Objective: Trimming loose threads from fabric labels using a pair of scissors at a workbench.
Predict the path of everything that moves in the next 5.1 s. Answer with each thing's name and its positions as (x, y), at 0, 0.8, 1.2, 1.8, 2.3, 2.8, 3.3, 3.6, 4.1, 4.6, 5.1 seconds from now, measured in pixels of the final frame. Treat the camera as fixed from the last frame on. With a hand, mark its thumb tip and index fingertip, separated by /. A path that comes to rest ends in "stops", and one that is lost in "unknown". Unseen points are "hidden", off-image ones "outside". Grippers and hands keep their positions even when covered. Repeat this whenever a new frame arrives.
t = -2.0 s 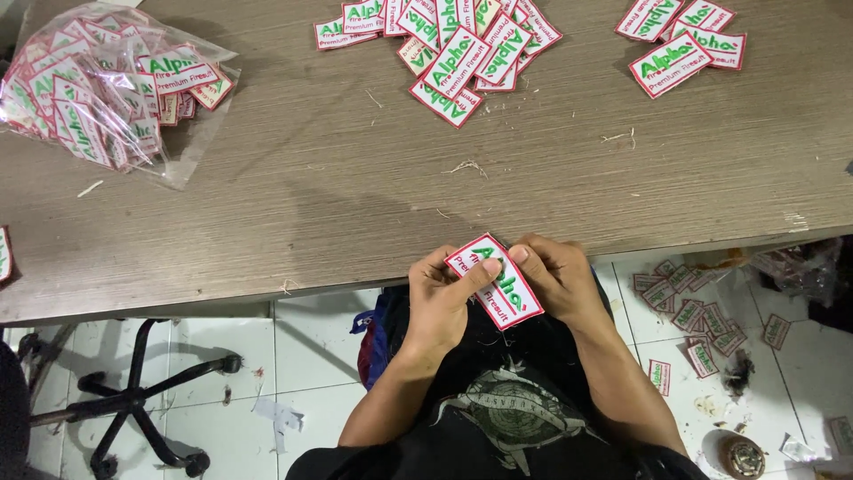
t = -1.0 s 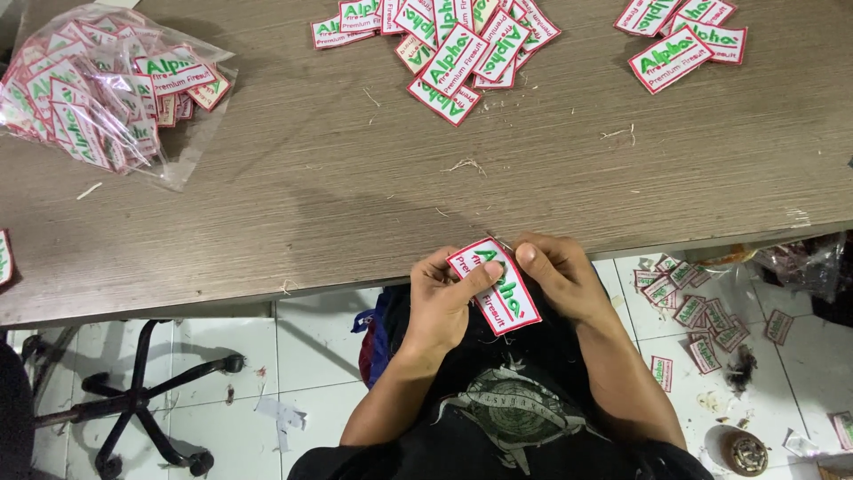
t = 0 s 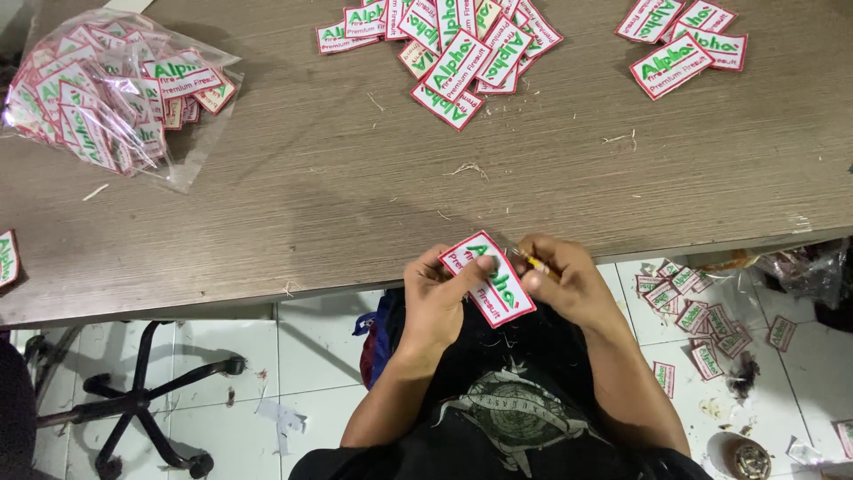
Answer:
yellow-handled thread snips: (534, 263) (548, 241) (544, 239) (549, 232) (512, 267) (554, 257) (532, 244) (554, 265) (542, 250) (527, 260) (561, 244)
red-bordered Alpha fabric label: (488, 279) (494, 235) (492, 230) (503, 214) (481, 233) (478, 258) (471, 269) (491, 294) (493, 268) (483, 282) (508, 246)
left hand: (503, 257)/(481, 268) (420, 225)/(428, 232) (441, 232)/(462, 220) (471, 259)/(474, 271) (466, 245)/(483, 248) (469, 255)/(463, 261) (476, 260)/(465, 280) (493, 287)/(475, 306) (474, 247)/(479, 260) (452, 240)/(453, 256) (447, 243)/(461, 250)
right hand: (521, 276)/(523, 278) (520, 239)/(523, 253) (516, 238)/(517, 251) (525, 229)/(523, 244) (484, 263)/(491, 282) (520, 255)/(516, 257) (544, 237)/(523, 247) (518, 281)/(518, 259) (517, 250)/(515, 276) (505, 263)/(508, 276) (535, 242)/(529, 253)

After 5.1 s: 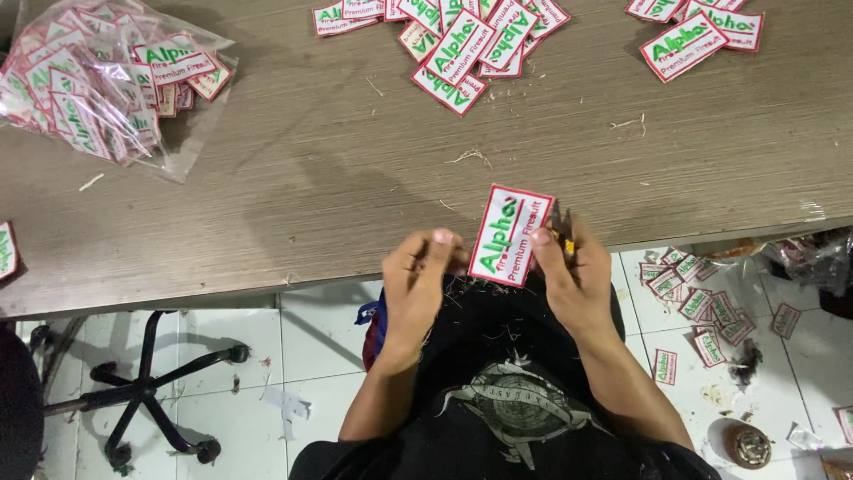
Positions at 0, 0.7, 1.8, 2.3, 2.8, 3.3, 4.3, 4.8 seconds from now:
yellow-handled thread snips: (565, 233) (569, 230) (518, 257) (578, 229) (596, 207) (580, 199) (542, 104) (497, 108)
red-bordered Alpha fabric label: (510, 236) (517, 215) (510, 298) (513, 250) (525, 233) (506, 228) (487, 23) outside
left hand: (448, 233)/(461, 240) (488, 251)/(478, 237) (480, 268)/(483, 269) (483, 259)/(483, 237) (494, 256)/(491, 240) (491, 248)/(481, 223) (459, 204)/(462, 198) (482, 194)/(484, 194)
right hand: (538, 232)/(532, 243) (541, 227)/(533, 233) (521, 270)/(517, 258) (546, 235)/(552, 243) (575, 210)/(573, 234) (545, 204)/(551, 215) (518, 118)/(532, 92) (467, 103)/(479, 136)

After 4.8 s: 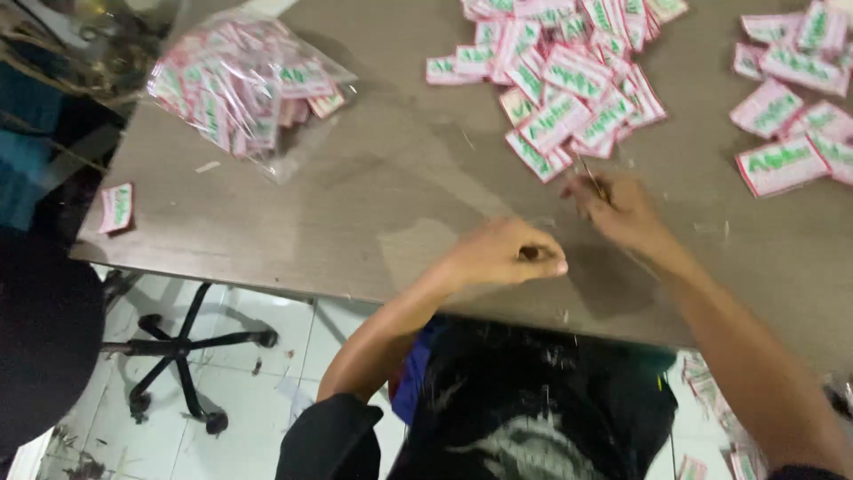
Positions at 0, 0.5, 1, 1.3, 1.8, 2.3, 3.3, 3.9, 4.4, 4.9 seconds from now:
yellow-handled thread snips: (597, 185) (590, 271) (591, 260) (612, 250) (611, 247) (615, 204) (647, 179) (663, 167) (676, 162) (639, 163)
red-bordered Alpha fabric label: (305, 79) (305, 79) (365, 69) (397, 64) (414, 99) (414, 99) (590, 167) (596, 174) (599, 172) (580, 185)
bunch of Alpha fabric labels: hidden hidden hidden (358, 84) (349, 85) (408, 120) (429, 116) stops
left hand: (564, 264)/(563, 262) (379, 135)/(382, 134) (363, 75)/(349, 108) (438, 77)/(389, 60) (360, 68)/(344, 56) (442, 95)/(439, 86) (581, 144)/(573, 146) (585, 172)/(588, 162) (579, 181)/(582, 163) (585, 165)/(585, 161)
right hand: (571, 174)/(571, 204) (588, 281)/(567, 268) (593, 259)/(572, 245) (608, 264)/(581, 246) (630, 257)/(583, 241) (590, 203)/(582, 210) (597, 185)/(619, 192) (637, 161)/(632, 178) (645, 153)/(638, 173) (640, 160)/(637, 164)

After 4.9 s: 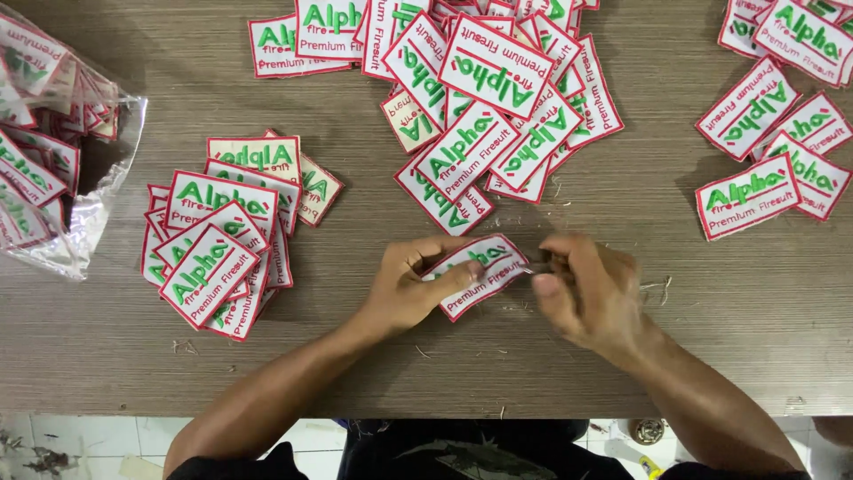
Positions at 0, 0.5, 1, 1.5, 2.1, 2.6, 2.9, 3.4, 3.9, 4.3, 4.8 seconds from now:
yellow-handled thread snips: (546, 267) (529, 259) (526, 268) (593, 238) (579, 235) (560, 246) (537, 254) (531, 251) (526, 257) (524, 255) (531, 267)
red-bordered Alpha fabric label: (477, 273) (472, 273) (472, 270) (484, 282) (496, 245) (475, 260) (459, 249) (455, 252) stops
left hand: (479, 267)/(481, 242) (481, 262)/(483, 241) (473, 259)/(479, 243) (483, 270)/(490, 255) (454, 234)/(468, 242) (488, 291)/(486, 270) (478, 262)/(475, 252) (474, 275)/(471, 260) (475, 266)/(470, 254) (474, 272)/(467, 253) (472, 278)/(464, 258)
right hand: (546, 277)/(545, 253) (515, 261)/(539, 241) (514, 269)/(531, 246) (563, 222)/(546, 227) (543, 228)/(548, 236) (518, 248)/(521, 262) (526, 272)/(544, 236) (520, 259)/(540, 240) (516, 263)/(538, 245) (515, 259)/(534, 241) (521, 269)/(534, 261)

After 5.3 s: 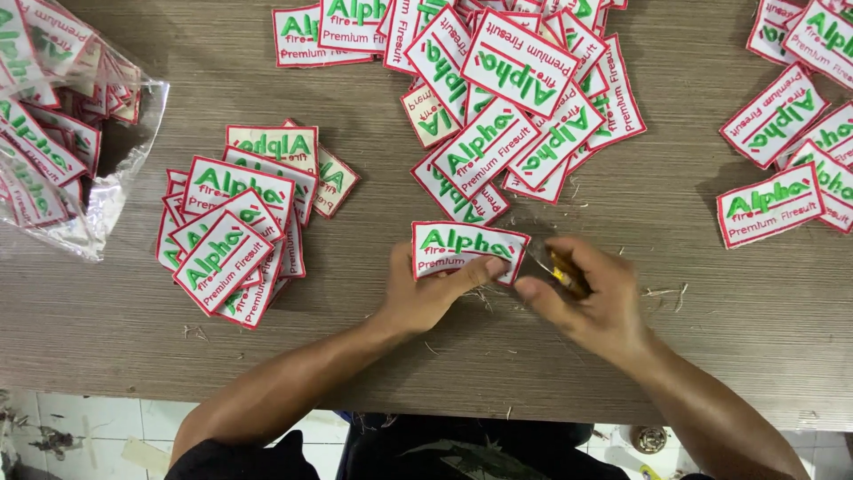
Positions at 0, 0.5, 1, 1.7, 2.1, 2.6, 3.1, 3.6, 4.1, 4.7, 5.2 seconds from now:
yellow-handled thread snips: (558, 272) (567, 268) (573, 256) (575, 272) (541, 262) (546, 256) (539, 262) (567, 263) (580, 251) (557, 289) (579, 305)
red-bordered Alpha fabric label: (468, 252) (484, 245) (496, 256) (489, 255) (478, 259) (484, 266) (491, 273) (500, 254) (509, 248) (496, 291) (522, 354)
left hand: (503, 265)/(491, 260) (467, 236)/(499, 249) (371, 221)/(479, 255) (500, 275)/(496, 243) (493, 264)/(484, 257) (493, 271)/(483, 265) (500, 279)/(496, 270) (470, 230)/(471, 217) (378, 207)/(431, 169) (409, 247)/(450, 246) (503, 376)/(499, 341)
right hand: (522, 281)/(536, 258) (534, 264)/(539, 262) (536, 258)/(544, 260) (532, 270)/(539, 267) (545, 262)/(542, 280) (553, 252)/(545, 281) (536, 256)/(530, 284) (544, 261)/(545, 266) (556, 251)/(555, 263) (532, 293)/(531, 292) (544, 304)/(557, 303)

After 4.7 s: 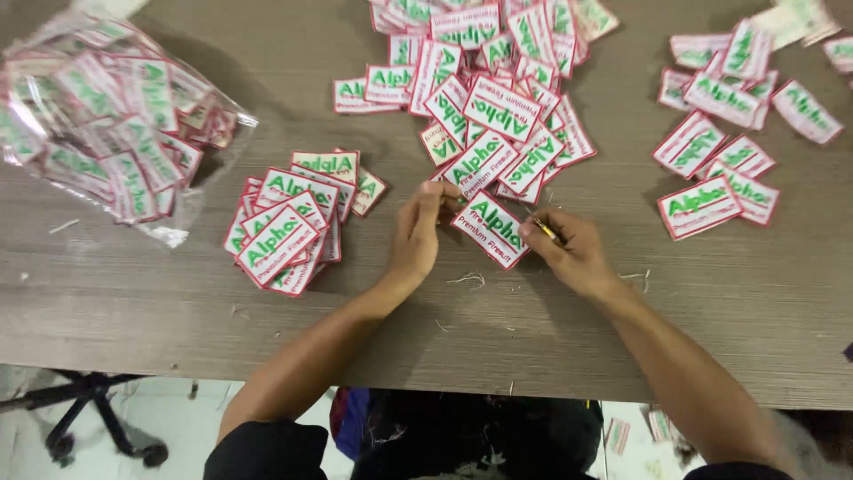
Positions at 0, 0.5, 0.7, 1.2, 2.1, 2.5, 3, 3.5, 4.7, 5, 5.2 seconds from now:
yellow-handled thread snips: (544, 229) (560, 233) (519, 235) (568, 387) (550, 402) (527, 379) (554, 412) (575, 387) (569, 409) (644, 399) (566, 400)
red-bordered Alpha fabric label: (494, 229) (518, 278) (507, 297) (497, 394) (487, 421) (498, 432) (506, 415) (521, 387) (499, 432) (494, 437) (491, 425)
left hand: (426, 186)/(457, 195) (503, 288)/(499, 266) (502, 310)/(490, 290) (505, 415)/(508, 392) (495, 401)/(492, 412) (512, 410)/(486, 432) (517, 400)/(513, 408) (467, 397)/(486, 403) (503, 429)/(502, 429) (497, 417)/(495, 419) (489, 402)/(495, 405)
right hand: (524, 233)/(524, 236) (533, 231)/(544, 237) (493, 246)/(509, 233) (533, 382)/(527, 384) (566, 428)/(544, 419) (535, 397)/(526, 406) (537, 454)/(533, 413) (535, 376)/(539, 381) (503, 416)/(539, 371) (598, 381)/(600, 374) (565, 420)/(570, 399)

